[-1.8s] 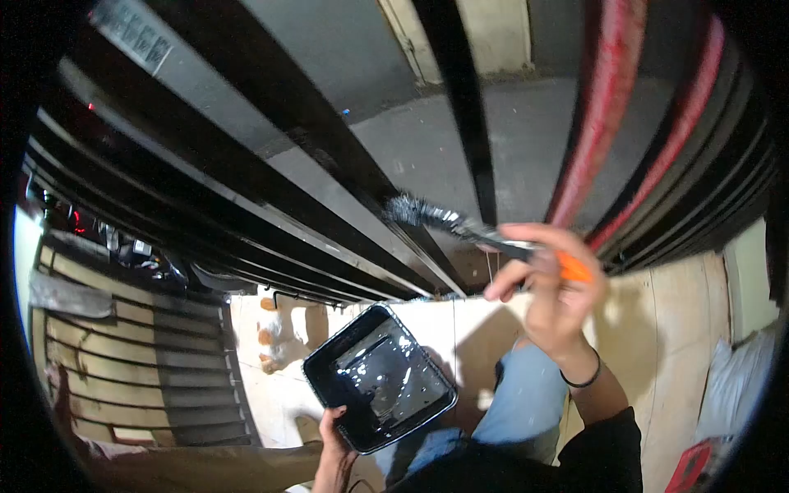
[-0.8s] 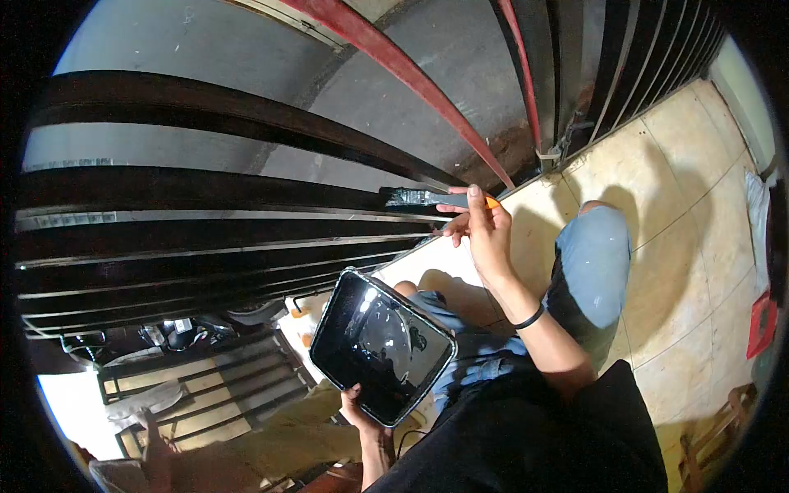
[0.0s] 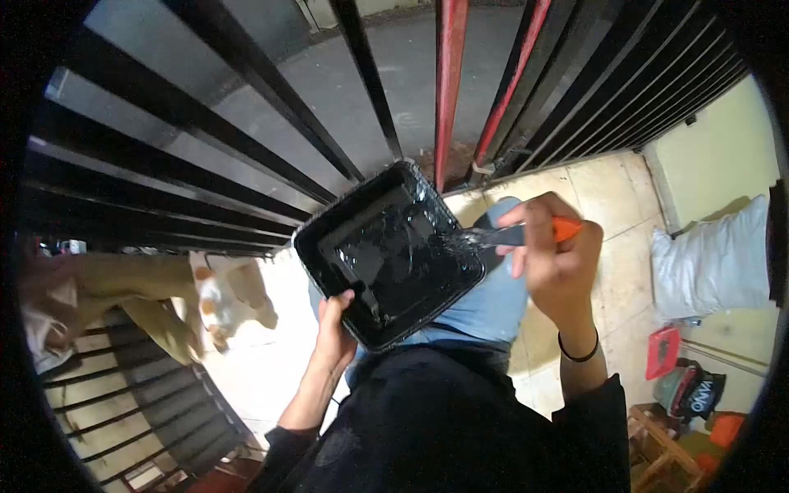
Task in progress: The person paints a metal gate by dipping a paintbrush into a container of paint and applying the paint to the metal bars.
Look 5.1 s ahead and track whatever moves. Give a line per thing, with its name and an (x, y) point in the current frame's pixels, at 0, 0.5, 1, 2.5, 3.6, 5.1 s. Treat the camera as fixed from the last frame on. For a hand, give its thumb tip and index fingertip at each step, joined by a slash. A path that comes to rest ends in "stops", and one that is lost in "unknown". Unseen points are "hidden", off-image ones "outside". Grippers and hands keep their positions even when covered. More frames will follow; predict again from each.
paintbrush with orange-tipped handle: (508, 235) (488, 253) (432, 323) (436, 295) outside (407, 55)
black square paint container: (390, 253) (394, 241) (366, 276) (341, 279) (329, 276) (329, 279)
left hand: (349, 297)/(354, 280) (355, 286)/(358, 260) (335, 321)/(341, 305) (317, 321)/(329, 307) (307, 325)/(321, 307) (309, 324)/(320, 306)
right hand: (525, 203)/(508, 227) (504, 234)/(496, 238) (438, 328)/(437, 316) (433, 300)/(431, 289) outside (425, 50)/(397, 48)

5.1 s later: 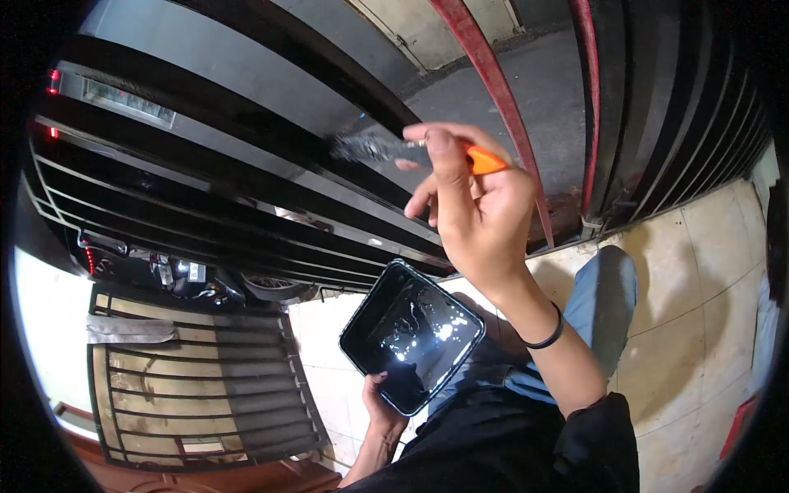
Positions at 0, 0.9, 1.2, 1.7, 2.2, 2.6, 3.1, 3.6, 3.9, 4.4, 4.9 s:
paintbrush with orange-tipped handle: (417, 153) (372, 113) (352, 116) (259, 65) outside (119, 12) outside hidden hidden hidden (384, 154)
right hand: (427, 149)/(413, 143) (370, 105)/(367, 115) (362, 116)/(359, 108) (275, 43)/(278, 52) unknown

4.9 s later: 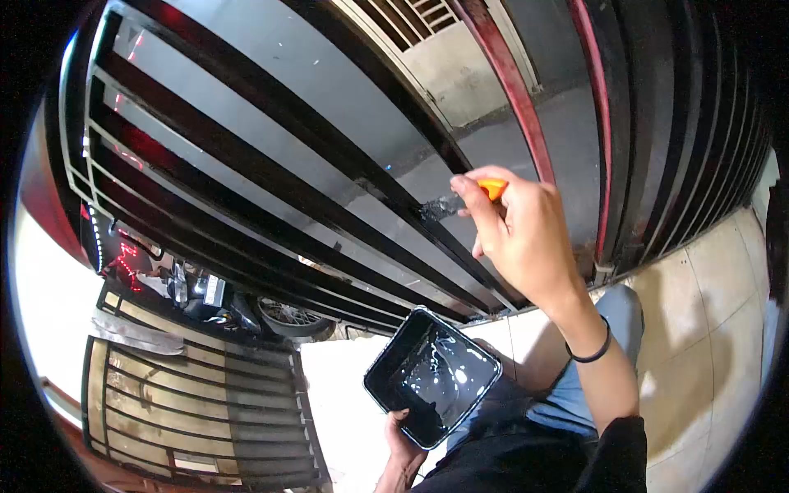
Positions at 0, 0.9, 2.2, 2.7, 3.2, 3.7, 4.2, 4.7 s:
paintbrush with orange-tipped handle: (459, 201) (482, 221) (334, 62) hidden hidden hidden hidden outside
black square paint container: (432, 376) (429, 380) (428, 370) (424, 367) (417, 363) (410, 362) (411, 362) (410, 370)
left hand: (403, 411)/(418, 398) (401, 409)/(417, 399) (403, 398)/(416, 389) (394, 393)/(408, 383) (389, 392)/(404, 382) (388, 392)/(403, 383) (390, 394)/(404, 385) (388, 402)/(402, 393)
right hand: (457, 181)/(463, 191) (495, 219)/(487, 221) (336, 19)/(353, 49) unknown

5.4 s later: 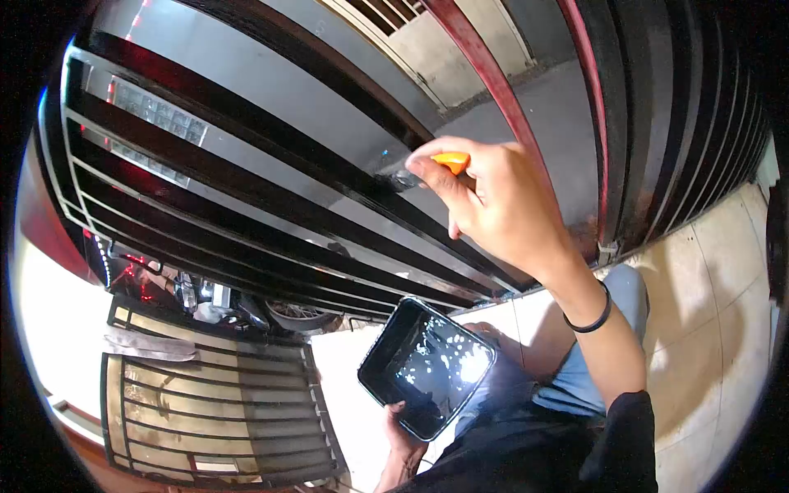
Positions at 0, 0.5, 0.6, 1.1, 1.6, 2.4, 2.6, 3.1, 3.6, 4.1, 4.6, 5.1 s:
paintbrush with orange-tipped handle: (417, 174) (495, 237) (491, 234) (505, 246) (486, 233) (591, 256) (594, 249) (526, 328) (535, 345) (523, 346) (531, 347) (523, 344)
black square paint container: (427, 367) (424, 371) (424, 372) (420, 373) (418, 370) (434, 366) (455, 358) (497, 341) (521, 359) (519, 350) (516, 353) (515, 346)
left hand: (399, 402)/(416, 390) (399, 401)/(412, 388) (401, 400)/(411, 387) (400, 400)/(408, 386) (396, 402)/(410, 388) (401, 403)/(414, 391) (424, 385)/(432, 368) (494, 366)/(487, 352) (517, 380)/(510, 365) (511, 365)/(509, 356) (498, 368)/(501, 360) (487, 361)/(501, 352)
right hand: (415, 167)/(424, 169) (499, 239)/(495, 234) (505, 236)/(494, 229) (533, 241)/(513, 243) (506, 235)/(486, 228) (626, 258)/(613, 251) (640, 257)/(620, 245) (520, 334)/(540, 319) (534, 335)/(541, 337) (523, 338)/(530, 339) (535, 338)/(537, 340) (519, 339)/(523, 335)

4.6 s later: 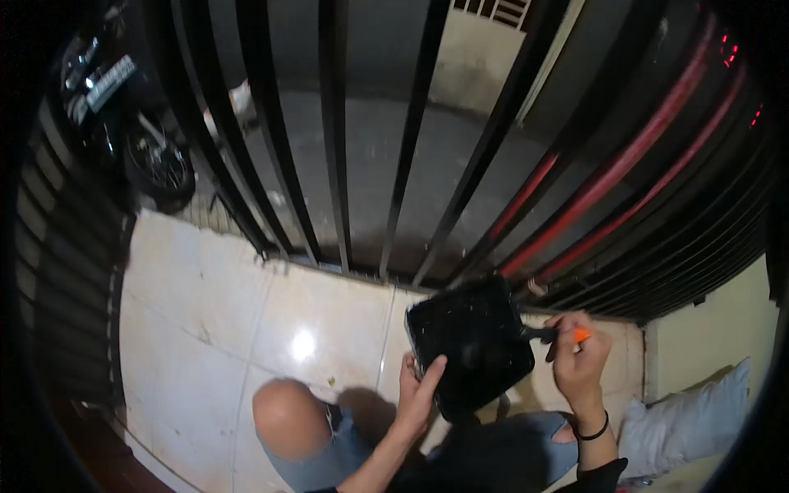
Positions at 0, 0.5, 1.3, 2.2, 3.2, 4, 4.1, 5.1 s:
paintbrush with orange-tipped handle: (545, 334) (542, 327) (520, 327) (536, 337) (522, 344) (574, 272) (550, 268) (493, 290)
black square paint container: (470, 345) (469, 336) (439, 336) (438, 336) (436, 336) (409, 328) (401, 326) (369, 327)
left hand: (442, 357)/(436, 349) (429, 342)/(439, 338) (406, 353)/(402, 336) (416, 364)/(408, 344) (413, 368)/(409, 347) (400, 362)/(391, 344) (395, 363)/(382, 347) (373, 391)/(364, 374)
right hand: (563, 322)/(553, 328) (543, 319)/(543, 316) (540, 312)/(531, 317) (557, 323)/(541, 331) (564, 329)/(542, 337) (603, 267)/(590, 264) (562, 263)/(561, 259) (489, 296)/(494, 289)

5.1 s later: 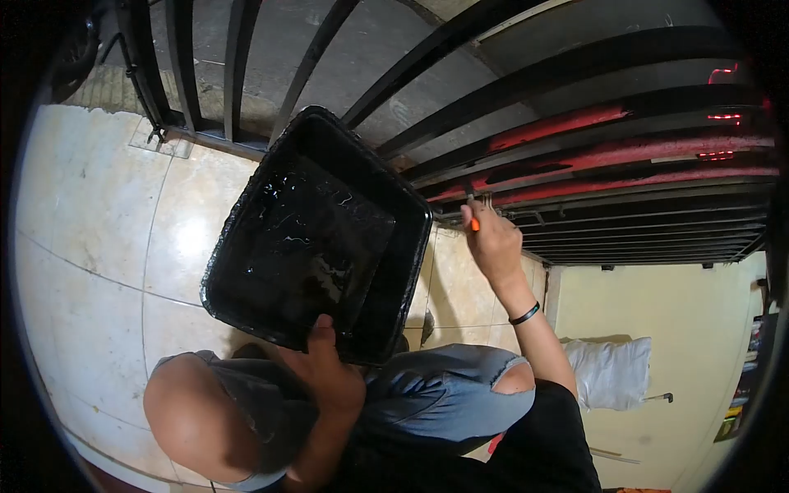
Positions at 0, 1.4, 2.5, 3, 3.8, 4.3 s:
paintbrush with orange-tipped handle: (472, 206) (550, 194) (619, 183) (524, 183) (437, 208) (433, 208)
black square paint container: (319, 239) (319, 237) (299, 243) (281, 248) (284, 248) (288, 247)
left hand: (328, 334)/(317, 311) (328, 328)/(298, 310) (328, 342)/(296, 325) (294, 349)/(288, 333) (337, 355)/(293, 343) (348, 355)/(296, 349)
right hand: (465, 212)/(474, 206) (535, 205)/(547, 202) (608, 184)/(615, 182) (518, 184)/(526, 182) (438, 211)/(446, 208) (441, 210)/(449, 206)

